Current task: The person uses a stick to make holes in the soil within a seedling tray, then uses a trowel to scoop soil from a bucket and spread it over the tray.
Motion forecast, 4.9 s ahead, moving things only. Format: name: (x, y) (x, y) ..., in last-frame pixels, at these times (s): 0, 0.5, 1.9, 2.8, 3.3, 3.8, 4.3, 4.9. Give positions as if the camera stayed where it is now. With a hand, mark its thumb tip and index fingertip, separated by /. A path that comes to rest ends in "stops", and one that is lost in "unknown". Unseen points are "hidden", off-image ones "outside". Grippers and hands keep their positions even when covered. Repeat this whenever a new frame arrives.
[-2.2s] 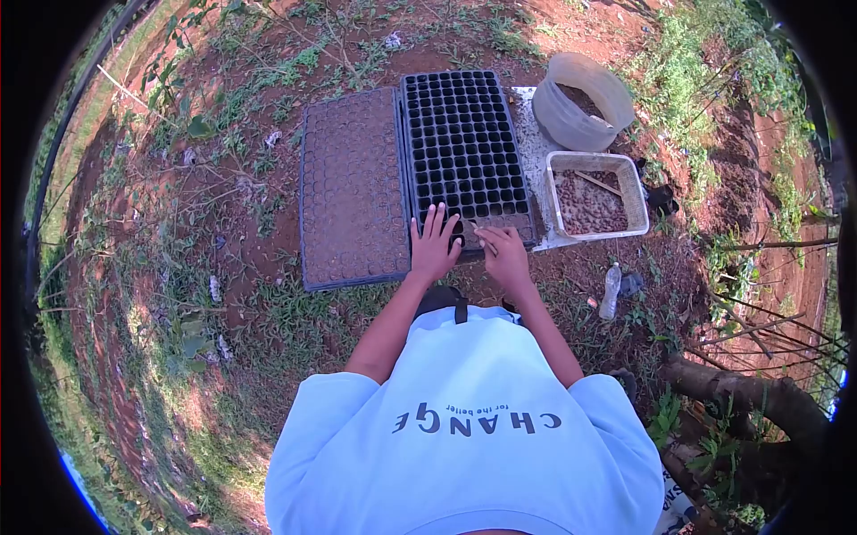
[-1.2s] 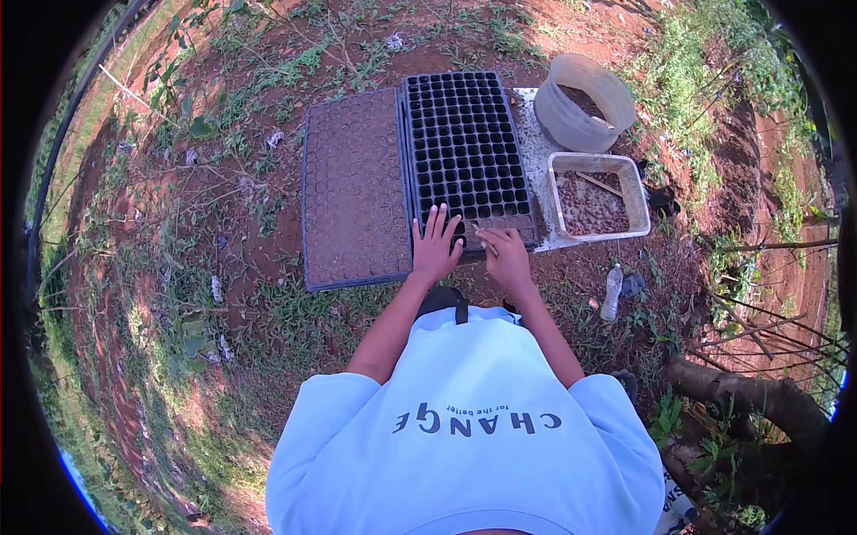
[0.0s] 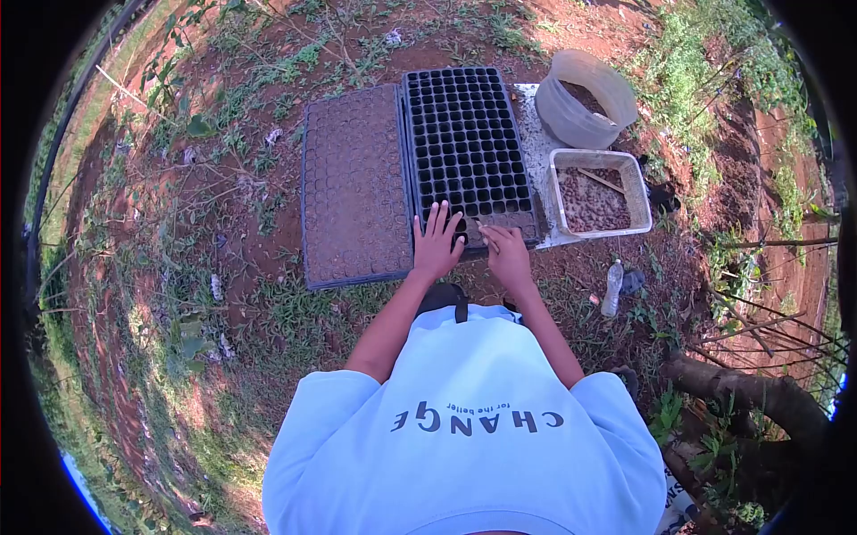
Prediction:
thin wooden stick: (489, 237) hidden (492, 236) (490, 238) (511, 226) (511, 209) stops

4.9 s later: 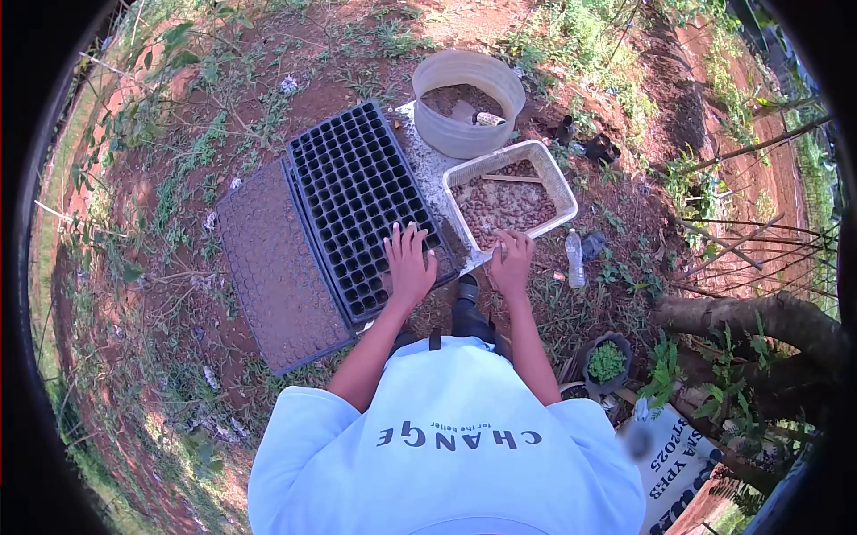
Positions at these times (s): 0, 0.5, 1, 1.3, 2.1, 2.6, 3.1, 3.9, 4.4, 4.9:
thin wooden stick: (419, 250) (419, 250) (419, 250) (419, 250) (419, 250) (419, 250) (419, 250) (419, 250) (418, 249) (404, 270)
left hand: (430, 254)/(423, 231) (486, 221)/(486, 206) (489, 221)/(481, 205) (488, 221)/(480, 207) (416, 250)/(410, 233) (371, 297)/(360, 277) (381, 297)/(367, 272) (381, 297)/(367, 272) unknown
right hand: (498, 247)/(498, 232) (540, 214)/(538, 202) (536, 206)/(531, 202) (533, 204)/(532, 201) (464, 230)/(460, 219) (405, 273)/(398, 264) (401, 278)/(392, 269) (404, 285)/(392, 270) (418, 261)/(416, 254) (425, 269)/(412, 266)

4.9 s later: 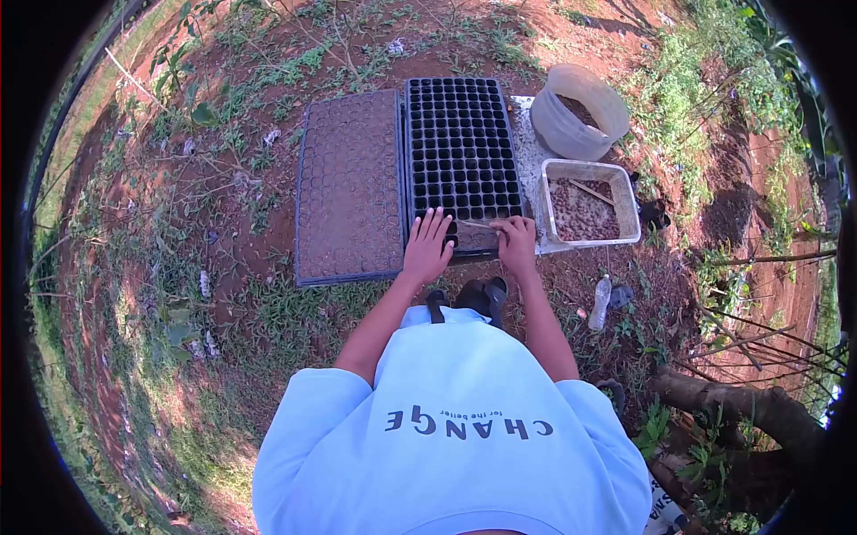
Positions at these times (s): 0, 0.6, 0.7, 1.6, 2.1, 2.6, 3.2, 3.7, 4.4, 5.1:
thin wooden stick: (483, 226) (484, 227) (484, 230) (488, 228) (491, 231) (483, 232) (503, 219) (497, 227) (497, 227) hidden
right hand: (503, 234)/(494, 225) (505, 238)/(493, 227) (504, 238)/(491, 229) (502, 240)/(492, 228) (504, 241)/(494, 230) (497, 242)/(491, 230) (505, 228)/(508, 218) (538, 216)/(539, 207) (608, 129)/(609, 119) (584, 132)/(588, 131)

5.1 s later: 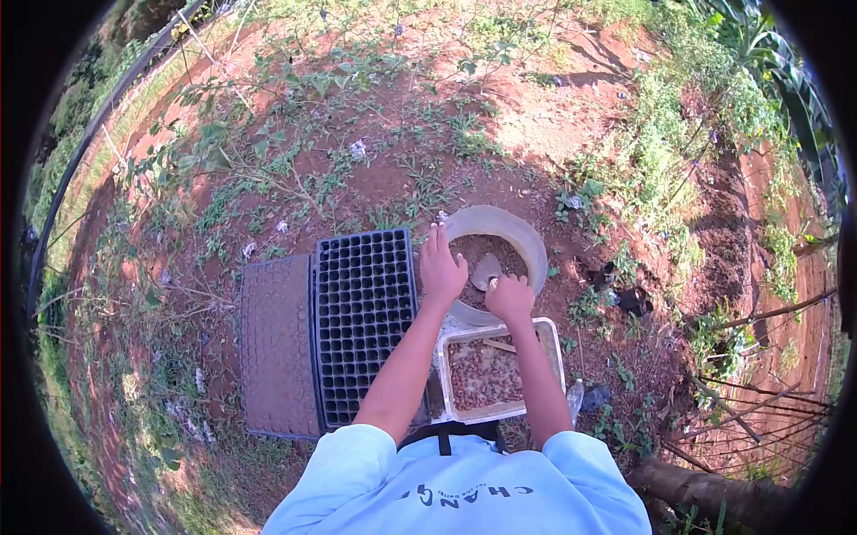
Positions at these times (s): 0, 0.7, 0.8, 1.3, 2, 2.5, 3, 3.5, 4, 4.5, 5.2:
metal trowel with pale handle: (489, 276) (501, 257) (501, 257) (491, 266) (491, 271) (491, 270) (495, 264) (500, 256) (495, 267) (501, 265) (486, 269)
right hand: (493, 291)/(503, 284) (504, 288)/(505, 268) (503, 288)/(502, 268) (492, 287)/(496, 274) (488, 286)/(500, 266) (490, 277)/(502, 284) (492, 279)/(502, 273) (497, 280)/(499, 266) (497, 274)/(506, 268) (503, 278)/(515, 267) (492, 267)/(500, 273)

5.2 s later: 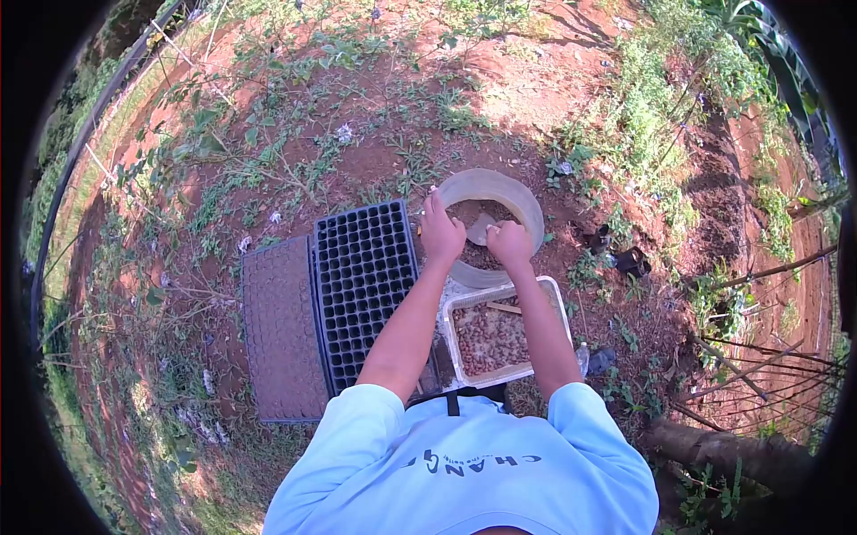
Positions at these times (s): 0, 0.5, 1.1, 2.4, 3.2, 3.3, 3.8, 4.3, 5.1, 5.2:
metal trowel with pale handle: (483, 231) (485, 229) (492, 233) (501, 244) (425, 379) (417, 395) (390, 414) (384, 410) stops
left hand: (452, 220)/(432, 188) (452, 221)/(433, 190) (452, 221)/(432, 189) (440, 247)/(417, 224) (362, 406)/(356, 396) (361, 416)/(356, 406) (359, 423)/(352, 407) (366, 415)/(355, 390) unknown
right hand: (490, 229)/(498, 234) (494, 230)/(502, 230) (511, 244)/(518, 239) (521, 268)/(530, 261) (456, 401)/(463, 388) (446, 413)/(453, 400) (410, 431)/(417, 419) (398, 431)/(407, 418) (391, 434)/(400, 423) unknown

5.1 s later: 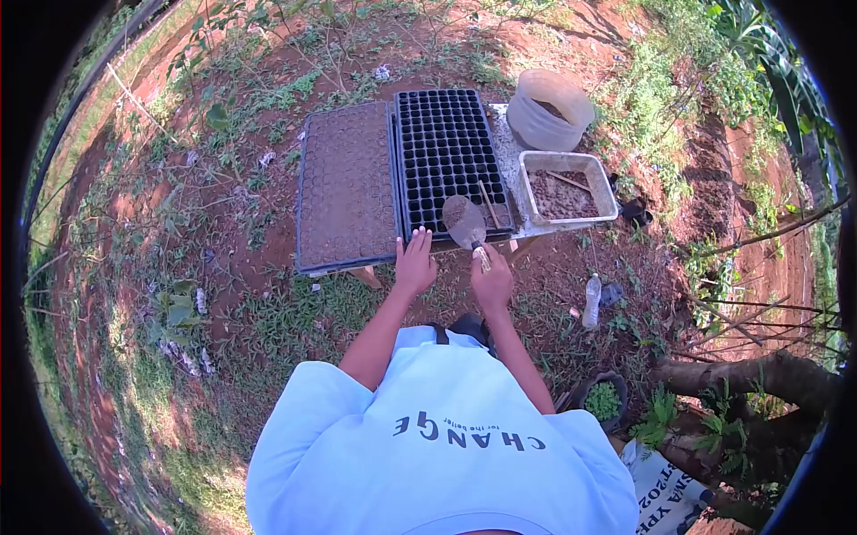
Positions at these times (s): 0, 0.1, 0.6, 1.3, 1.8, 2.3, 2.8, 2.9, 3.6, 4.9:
metal trowel with pale handle: (467, 226) (468, 226) (469, 227) (470, 225) (480, 218) (511, 180) (577, 108) (580, 105) (548, 106) (556, 97)

